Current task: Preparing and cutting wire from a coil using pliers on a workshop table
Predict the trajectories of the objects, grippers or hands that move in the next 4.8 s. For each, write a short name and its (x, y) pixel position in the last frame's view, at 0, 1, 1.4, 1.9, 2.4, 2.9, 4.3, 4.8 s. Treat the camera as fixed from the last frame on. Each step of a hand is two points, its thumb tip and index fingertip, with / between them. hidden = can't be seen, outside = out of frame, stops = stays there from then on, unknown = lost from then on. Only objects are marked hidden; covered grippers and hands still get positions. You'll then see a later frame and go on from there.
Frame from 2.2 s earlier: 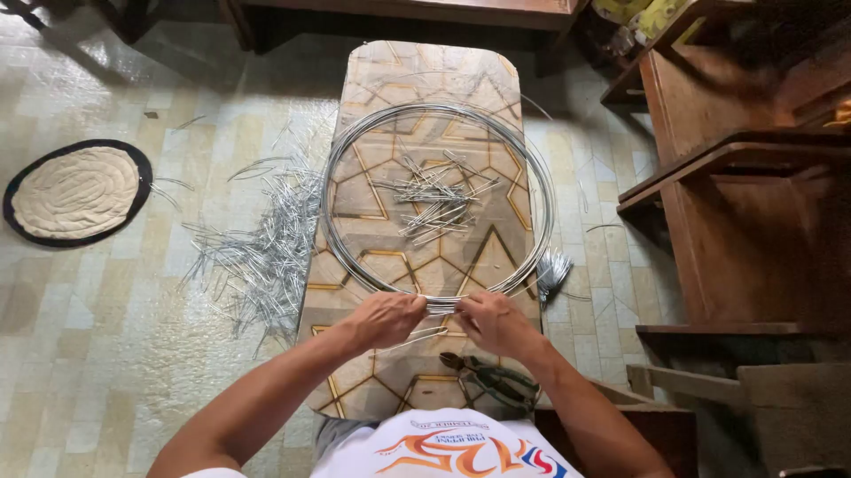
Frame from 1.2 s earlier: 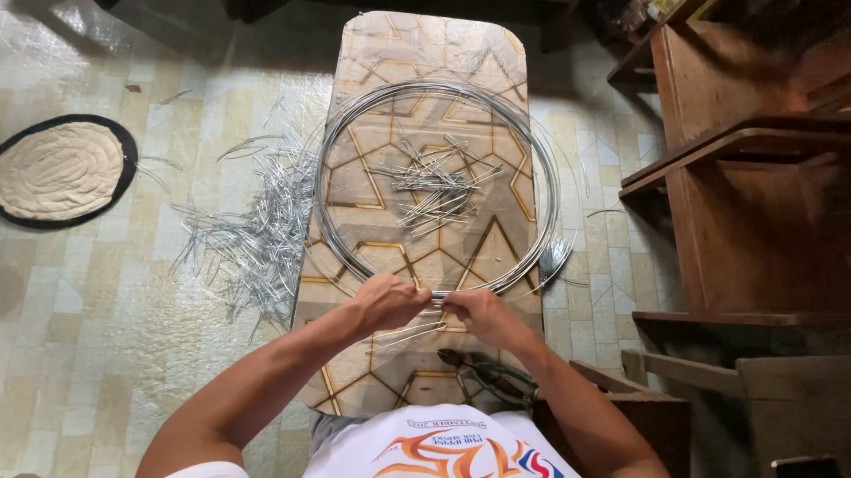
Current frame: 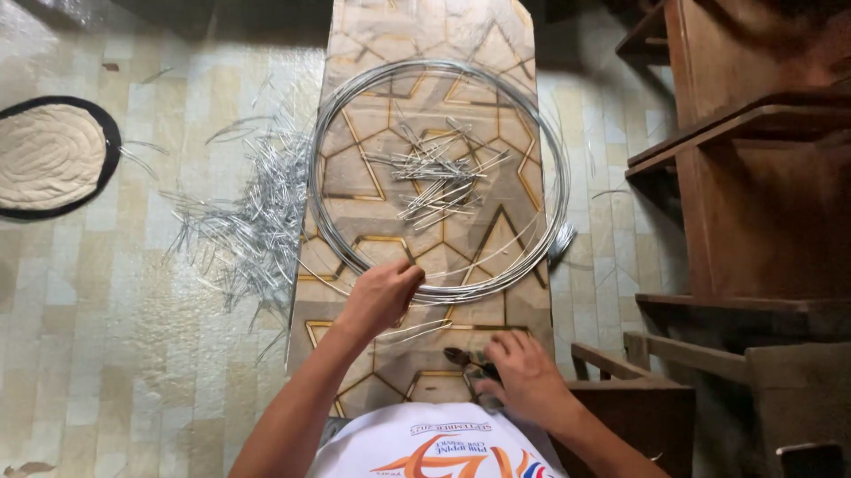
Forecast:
coil of silver wire: (437, 181) (439, 175) (440, 178) (442, 178) (445, 185) (450, 193) (452, 200) (451, 200)
green-handled pliers: (479, 372) (481, 341) (481, 341) (482, 336) (487, 337) (482, 344) (496, 399) (496, 399)
left hand: (424, 281)/(414, 283) (427, 294)/(425, 291) (427, 293)/(427, 291) (432, 299)/(430, 295) (437, 306)/(434, 306) (443, 316)/(442, 307) (437, 330)/(466, 322) (440, 319)/(434, 320)
right hand: (478, 385)/(486, 353) (482, 330)/(477, 340) (483, 334)/(477, 338) (474, 333)/(472, 337) (458, 350)/(476, 347) (461, 349)/(475, 355) (475, 343)/(481, 312) (465, 312)/(456, 305)

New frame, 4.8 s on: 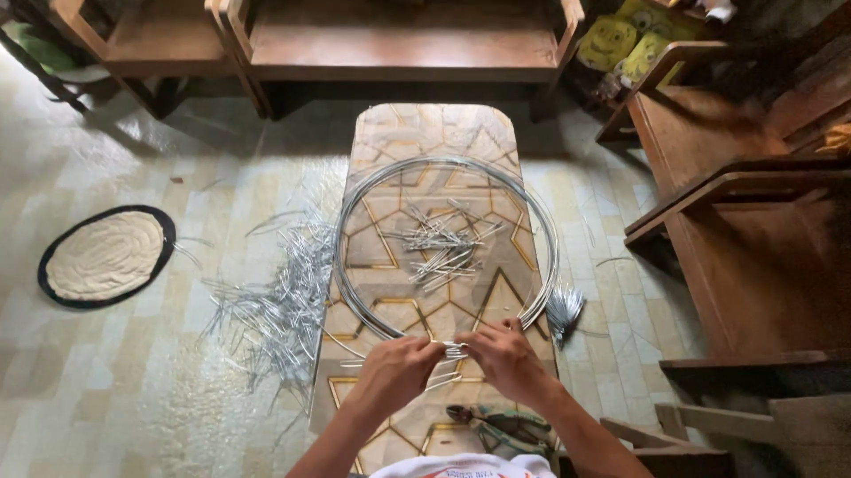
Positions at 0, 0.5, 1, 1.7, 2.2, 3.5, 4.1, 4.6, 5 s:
few short cut wire pieces: (441, 380) (441, 380) (441, 380) (438, 375) (419, 361) (411, 337) (359, 295) (350, 263) (366, 316)
left hand: (443, 354)/(438, 356) (460, 343)/(467, 340) (444, 323)/(444, 325) (437, 397)/(442, 380) (415, 380)/(419, 370) (417, 353)/(412, 345) (357, 305)/(361, 304) (337, 266)/(343, 270) (376, 311)/(382, 307)
right hand: (466, 350)/(457, 342) (465, 350)/(459, 345) (458, 373)/(459, 367) (471, 356)/(468, 349) (469, 353)/(470, 343) (493, 345)/(499, 342) (419, 361)/(429, 366) (374, 330)/(384, 339) (387, 335)/(397, 349)

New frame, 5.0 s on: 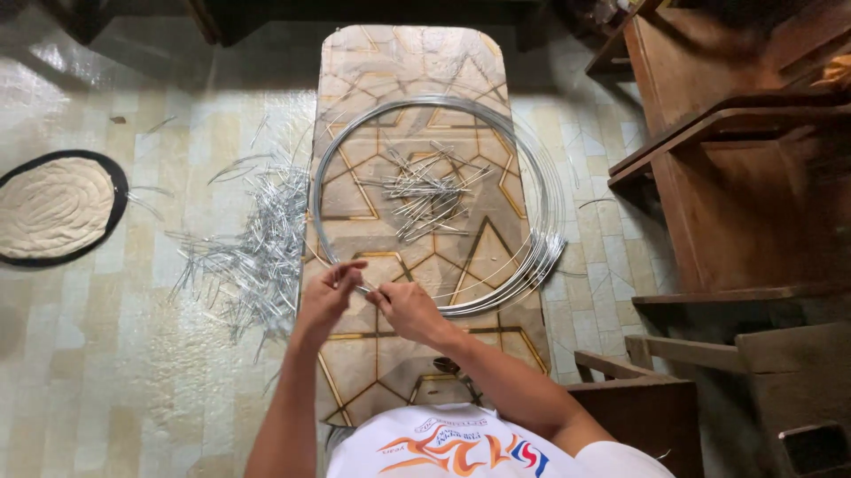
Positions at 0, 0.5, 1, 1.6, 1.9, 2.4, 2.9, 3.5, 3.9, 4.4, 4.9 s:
few short cut wire pieces: (348, 276) (324, 289) (330, 285) (355, 275) (362, 265) (376, 264) (373, 263) (363, 265) (361, 266) (336, 286) (310, 306)
left hand: (359, 270)/(365, 265) (319, 269)/(329, 270) (327, 261)/(336, 259) (327, 252)/(352, 245) (344, 251)/(361, 228) (356, 254)/(383, 237) (360, 254)/(383, 255) (337, 245)/(355, 267) (340, 248)/(351, 276) (407, 302)/(412, 319) (270, 293)/(301, 282)
right hand: (372, 295)/(384, 309) (446, 320)/(449, 311) (465, 309)/(470, 303) (437, 303)/(426, 293) (439, 314)/(427, 302) (434, 314)/(428, 305) (432, 314)/(424, 310) (423, 314)/(413, 305) (418, 312)/(408, 310) (419, 315)/(415, 318) (409, 336)/(402, 336)

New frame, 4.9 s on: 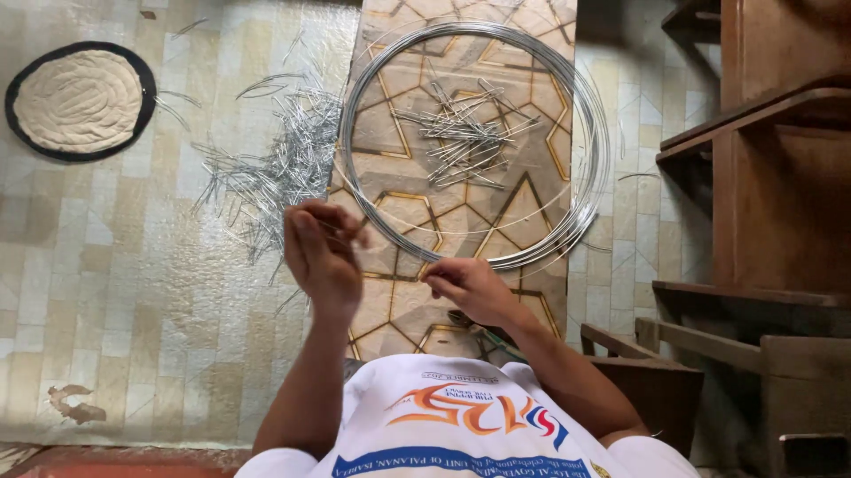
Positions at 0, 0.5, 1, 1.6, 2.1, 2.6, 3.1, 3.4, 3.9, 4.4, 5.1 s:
few short cut wire pieces: (332, 236) (418, 286) (403, 277) (385, 265) stops
left hand: (294, 216)/(327, 209) (428, 299)/(425, 267) (434, 280)/(440, 277) (443, 270)/(444, 265) (476, 289)/(471, 289) (473, 284)/(466, 292) (475, 286)/(485, 289) (473, 286)/(480, 289) (471, 280)/(458, 294) (455, 281)/(448, 286) (452, 280)/(451, 286)
right hand: (428, 283)/(421, 281) (433, 271)/(435, 269) (442, 279)/(447, 270) (442, 295)/(464, 281) (448, 284)/(481, 267) (457, 278)/(483, 271) (460, 280)/(479, 275) (467, 273)/(478, 273) (466, 271)/(473, 273) (480, 269)/(499, 261) (467, 271)/(489, 260)

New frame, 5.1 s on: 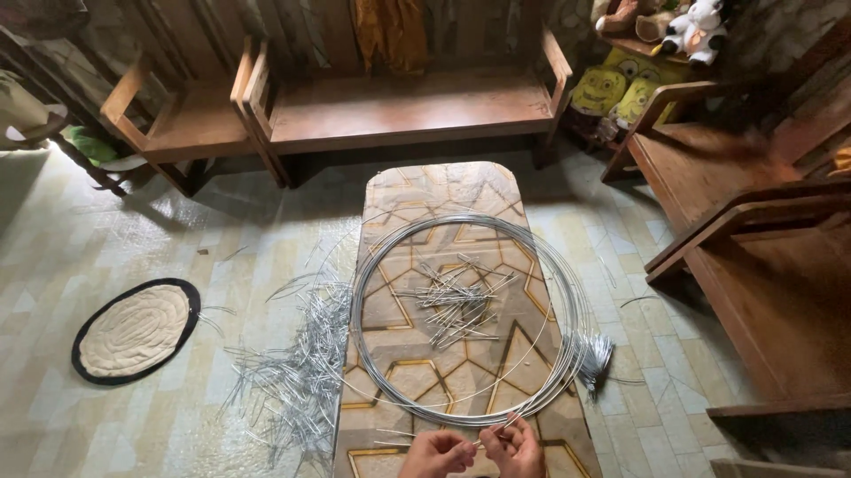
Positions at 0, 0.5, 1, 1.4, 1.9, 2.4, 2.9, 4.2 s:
right hand: (487, 432)/(508, 416) (482, 440)/(505, 416) (481, 437)/(498, 424) (484, 434)/(496, 426) (499, 423)/(503, 424) (499, 418)/(500, 433) (492, 423)/(489, 436) (516, 410)/(514, 407)

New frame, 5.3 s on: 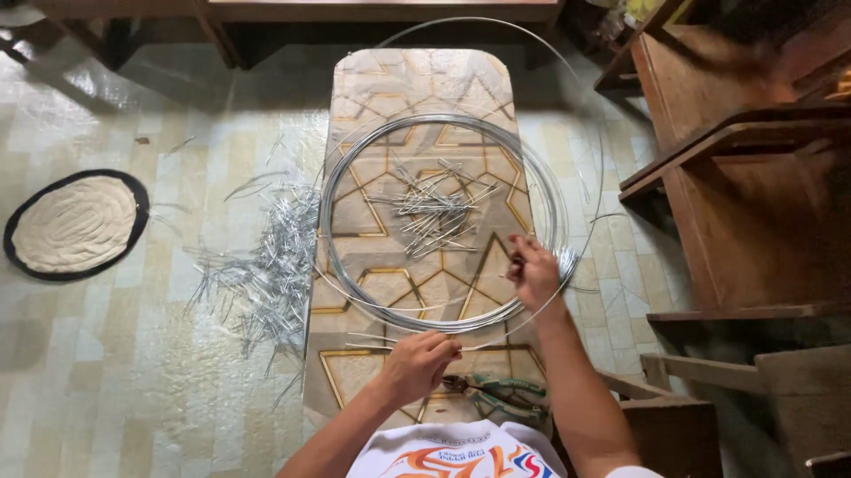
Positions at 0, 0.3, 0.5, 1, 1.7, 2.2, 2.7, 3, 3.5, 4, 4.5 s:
left hand: (457, 353)/(458, 350) (433, 339)/(430, 340) (433, 324)/(429, 326) (437, 315)/(425, 316) (432, 333)/(406, 344) (422, 321)/(399, 333) (427, 306)/(426, 305) (416, 314)/(428, 309) (419, 308)/(428, 309) (421, 308)/(420, 306) (417, 315)/(410, 316)
right hand: (518, 240)/(512, 239) (566, 283)/(587, 271) (569, 282)/(593, 260) (475, 308)/(460, 305) (476, 324)/(454, 323) (467, 319)/(447, 317) (465, 300)/(462, 302) (458, 305)/(455, 310) (457, 304)/(450, 307) (485, 335)/(488, 305) (506, 405)/(506, 393)

